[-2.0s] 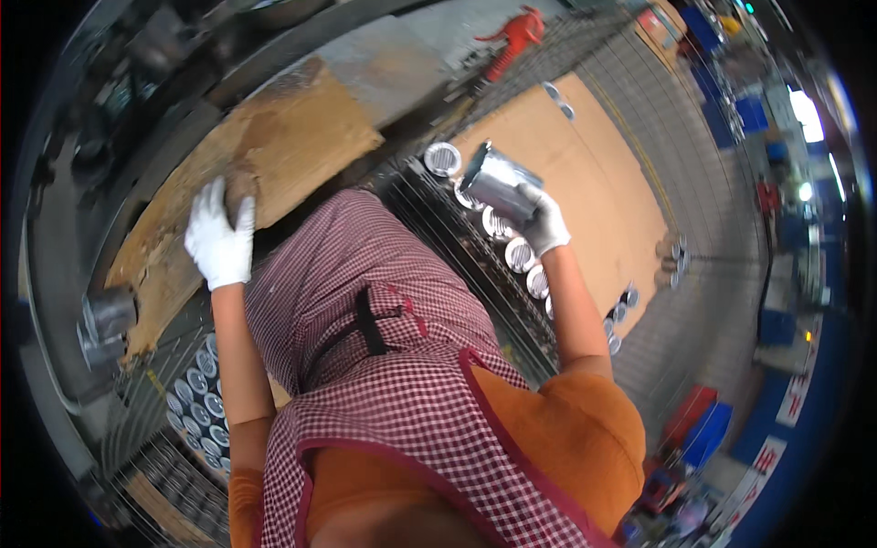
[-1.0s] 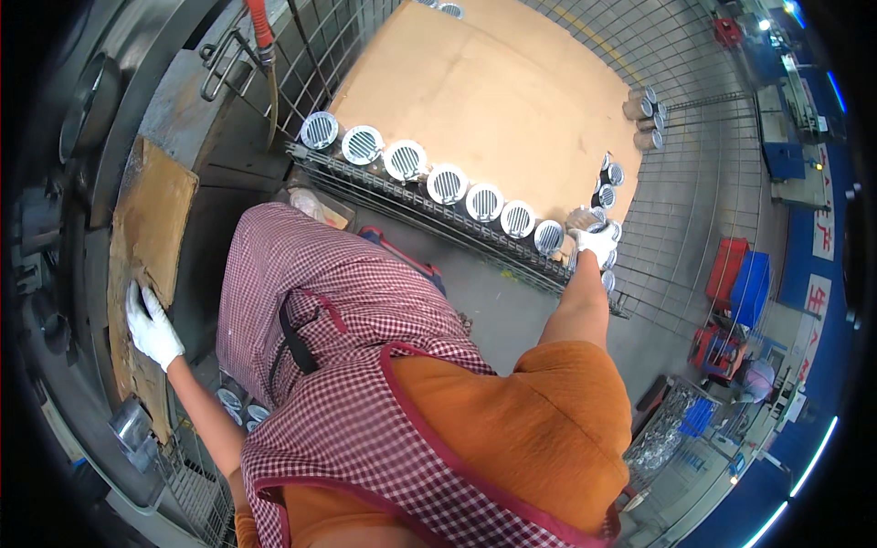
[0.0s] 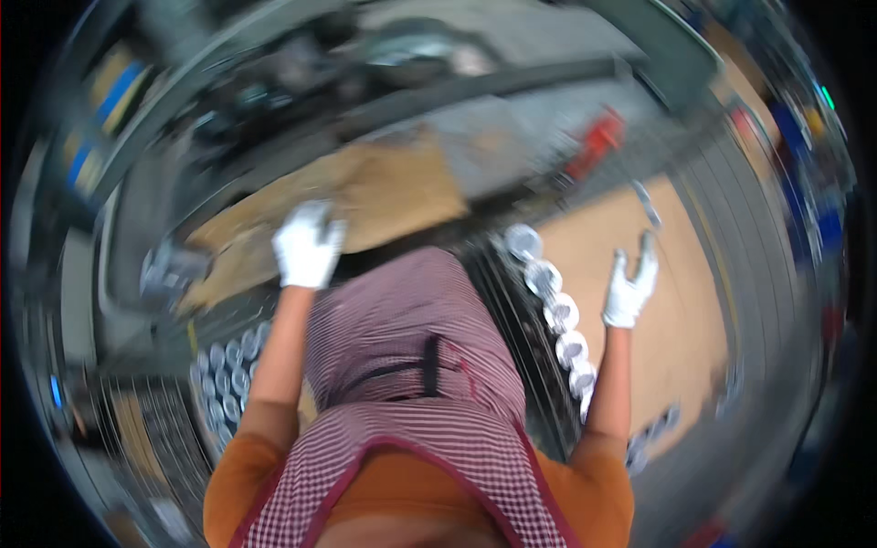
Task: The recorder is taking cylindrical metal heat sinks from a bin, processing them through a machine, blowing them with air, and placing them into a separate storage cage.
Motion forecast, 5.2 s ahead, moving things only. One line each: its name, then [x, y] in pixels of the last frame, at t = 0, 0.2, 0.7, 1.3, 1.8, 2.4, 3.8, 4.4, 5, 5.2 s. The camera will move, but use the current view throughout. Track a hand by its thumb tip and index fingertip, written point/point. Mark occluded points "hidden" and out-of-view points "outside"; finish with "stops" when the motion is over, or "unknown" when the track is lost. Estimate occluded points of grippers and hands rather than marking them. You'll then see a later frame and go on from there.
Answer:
cylindrical metal heat sink: [182, 266] [182, 266] [183, 261] [233, 228] [242, 228] stops
cylindrical metal heat sink: hidden [259, 387] [259, 387] [259, 387] [259, 387] [270, 376] [202, 252] [181, 256] stops
left hand: [336, 222]/[325, 208] [351, 221]/[334, 207] [180, 246]/[174, 252] [263, 235]/[235, 224] [305, 374]/[295, 381] [291, 376]/[276, 380] [204, 227]/[186, 220] [183, 223]/[175, 229] [332, 205]/[320, 184] [330, 205]/[323, 191]
right hand: [621, 252]/[645, 233] [566, 130]/[576, 104] [560, 108]/[564, 106] [561, 94]/[567, 91] [564, 102]/[574, 104] [559, 116]/[567, 124] [557, 116]/[565, 122] [550, 116]/[560, 132] [552, 118]/[558, 126] [546, 117]/[552, 128]

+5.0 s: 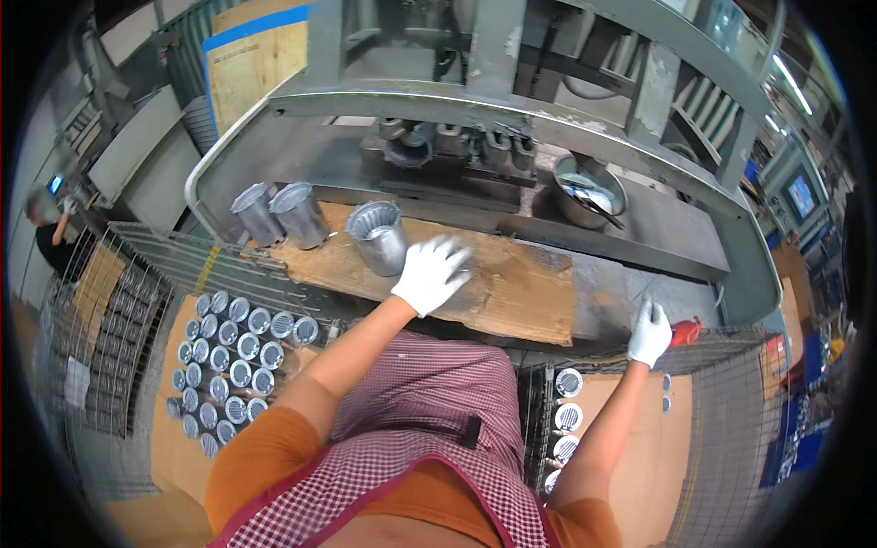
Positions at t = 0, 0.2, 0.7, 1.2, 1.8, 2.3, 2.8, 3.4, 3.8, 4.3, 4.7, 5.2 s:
cylindrical metal heat sink: [378, 237] [375, 237] [340, 222] stops
cylindrical metal heat sink: hidden hidden hidden hidden [503, 150] [503, 150] [503, 150] [503, 150] [503, 150] [512, 142] [485, 212] [463, 258]
cylindrical metal heat sink: [408, 145] [408, 145] [408, 145] [408, 145] [408, 145] [408, 145] [408, 145] [408, 145] [408, 145] [408, 145] [408, 145] [376, 131]
left hand: [465, 273]/[466, 251] [457, 270]/[454, 254] [416, 239]/[407, 220] [428, 248]/[422, 228] [426, 243]/[418, 220] [425, 243]/[418, 217] [425, 247]/[418, 224] [428, 252]/[421, 240] [432, 256]/[423, 249] [432, 254]/[424, 251] [424, 211]/[412, 193] [398, 129]/[389, 133]
right hand: [648, 299]/[647, 306] [645, 297]/[643, 306] [647, 299]/[644, 310] [646, 300]/[646, 307] [648, 301]/[647, 312] [649, 300]/[648, 313] [649, 302]/[648, 311] [647, 301]/[646, 313] [656, 290]/[662, 286] [502, 132]/[515, 130] [480, 196]/[496, 195] [469, 253]/[483, 236]

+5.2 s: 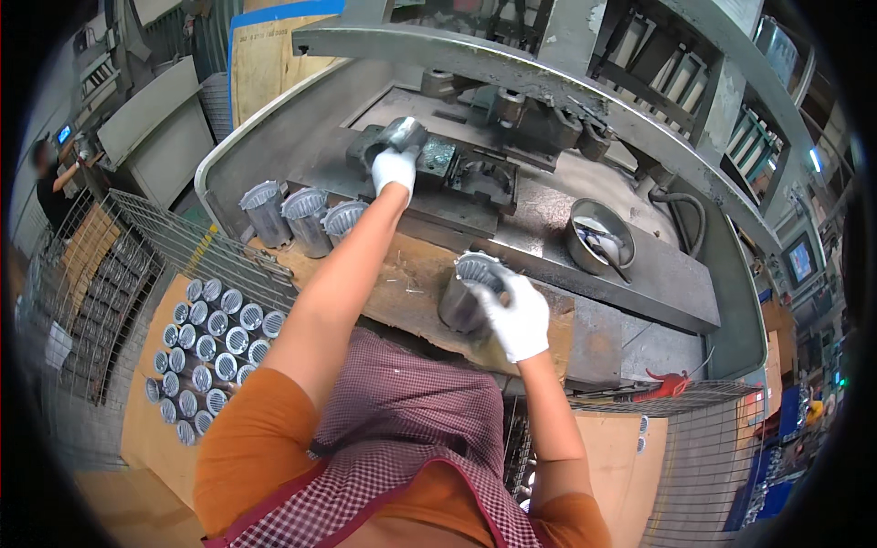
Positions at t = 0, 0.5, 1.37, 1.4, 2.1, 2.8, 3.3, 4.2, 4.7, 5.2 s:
cylindrical metal heat sink: [345, 222] [345, 222] [353, 239] [353, 238] [385, 144] [389, 153] stops
cylindrical metal heat sink: [470, 290] [467, 291] [467, 291] [467, 291] [467, 291] [467, 291] [496, 297] [484, 300] stops
cylindrical metal heat sink: [395, 144] [479, 164] [486, 175] stops
red air blow gun: [669, 386] [669, 386] [669, 386] [669, 386] [669, 386] [673, 385] [641, 387] [520, 357] [525, 355] [533, 346]
left hand: [417, 145]/[407, 147] [486, 187]/[483, 177] [382, 222]/[360, 228] [378, 220]/[361, 228] [409, 154]/[399, 143] [431, 220]/[398, 179] [488, 322]/[517, 275] [492, 320]/[497, 287] stops
right hand: [478, 287]/[493, 271] [478, 212]/[499, 207] [475, 193]/[490, 199] [475, 192]/[489, 198] [647, 352]/[648, 352] [661, 364]/[681, 360] [626, 387]/[627, 376] [510, 366]/[522, 346] [513, 363]/[525, 349] [515, 351]/[531, 343]

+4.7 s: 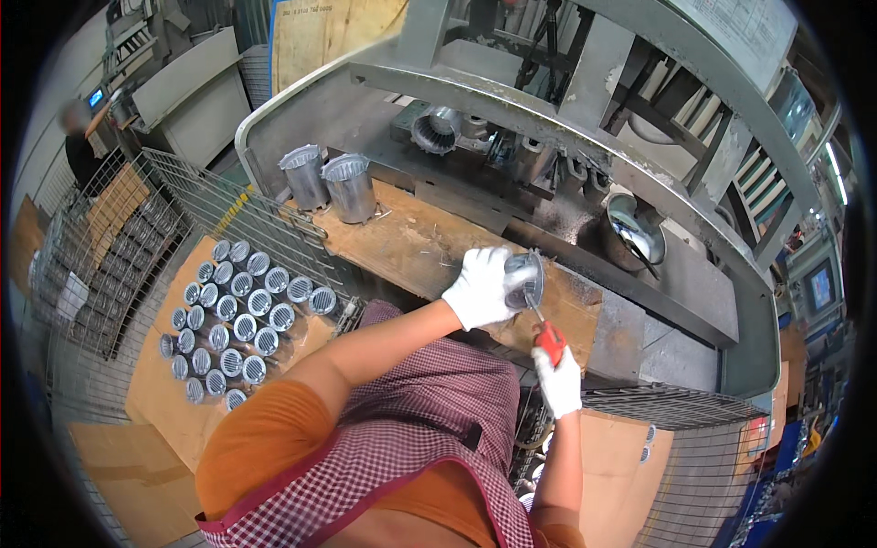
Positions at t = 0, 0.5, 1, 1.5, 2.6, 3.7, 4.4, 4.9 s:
cylindrical metal heat sink: [518, 279] [518, 279] [513, 273] [489, 261] [489, 261] [512, 300] [553, 356] [588, 444]
red air blow gun: [550, 341] [558, 333] [596, 347] [691, 394] [683, 391] stops
left hand: [524, 302]/[532, 272] [522, 304]/[534, 272] [514, 297]/[518, 261] [464, 250]/[447, 212] [446, 240]/[442, 228] [495, 340]/[497, 305] [528, 408]/[541, 360] [498, 300]/[498, 275]
right hand: [537, 348]/[549, 337] [540, 337]/[555, 333] [576, 350]/[588, 340] [692, 377]/[718, 391] [563, 159]/[568, 155] [632, 310]/[662, 298] [585, 396]/[556, 343] [588, 445]/[612, 443]

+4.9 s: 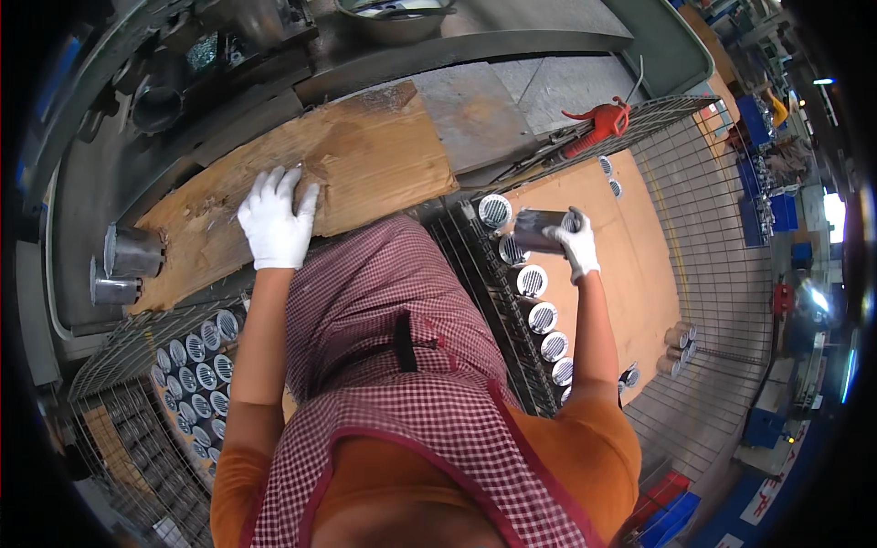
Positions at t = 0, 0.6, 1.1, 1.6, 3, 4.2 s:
cylindrical metal heat sink: [545, 230] [530, 204] hidden hidden hidden [510, 217]
right hand: [546, 232]/[571, 210] [522, 207]/[530, 202] [496, 182]/[492, 168] [519, 84]/[520, 97] [515, 94]/[522, 94] [549, 89]/[549, 96]

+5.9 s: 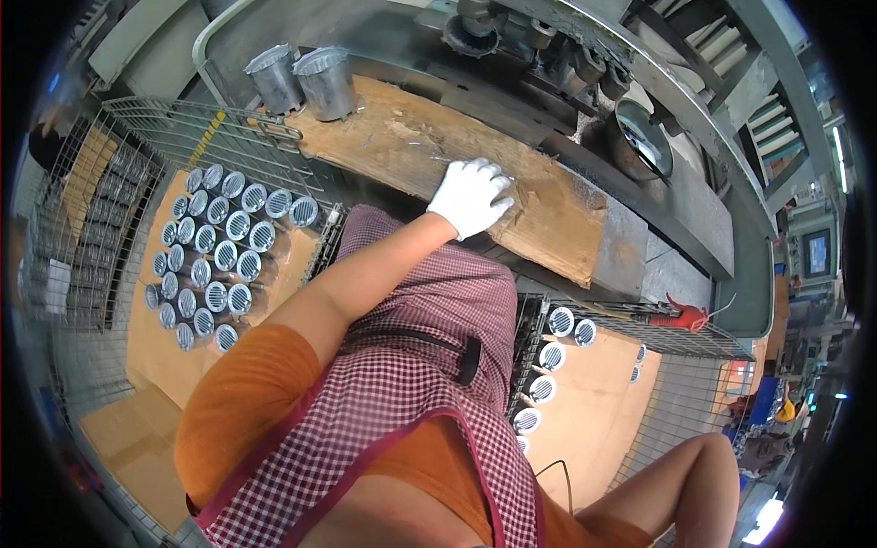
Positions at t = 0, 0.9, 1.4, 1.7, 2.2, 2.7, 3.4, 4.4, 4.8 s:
left hand: [508, 201]/[505, 181] [253, 88]/[277, 27] [239, 195]/[250, 126] [233, 212]/[241, 134] [244, 196]/[252, 113] [226, 231]/[217, 154] [233, 274]/[231, 214] [215, 321]/[179, 309] unknown

